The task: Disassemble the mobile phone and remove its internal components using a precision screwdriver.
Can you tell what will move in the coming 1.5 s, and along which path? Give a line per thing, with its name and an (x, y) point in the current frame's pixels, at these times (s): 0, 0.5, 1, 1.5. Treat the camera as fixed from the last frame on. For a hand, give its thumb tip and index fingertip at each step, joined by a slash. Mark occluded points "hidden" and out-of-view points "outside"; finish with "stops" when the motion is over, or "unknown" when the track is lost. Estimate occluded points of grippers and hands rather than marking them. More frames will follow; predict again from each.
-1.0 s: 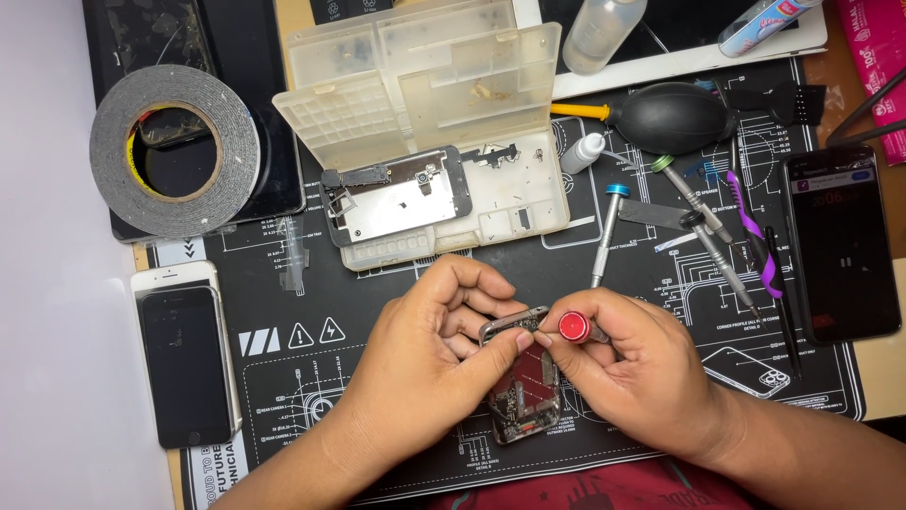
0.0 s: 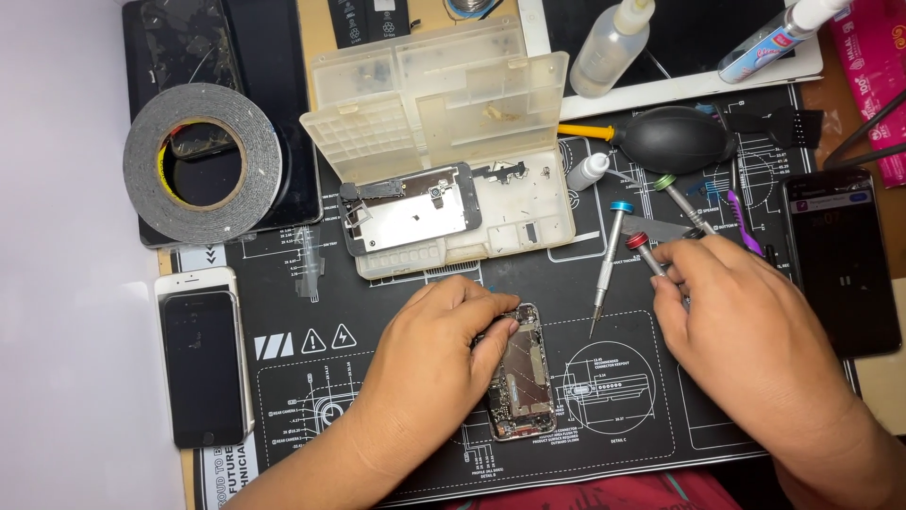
red-capped precision screwdriver: (657, 268) (654, 287) stops
green-capped precision screwdriver: (689, 211) (689, 211) (679, 206) (704, 186)
right hand: (665, 289)/(665, 262) (700, 270)/(714, 230) (698, 225)/(713, 209) (707, 202)/(721, 192)

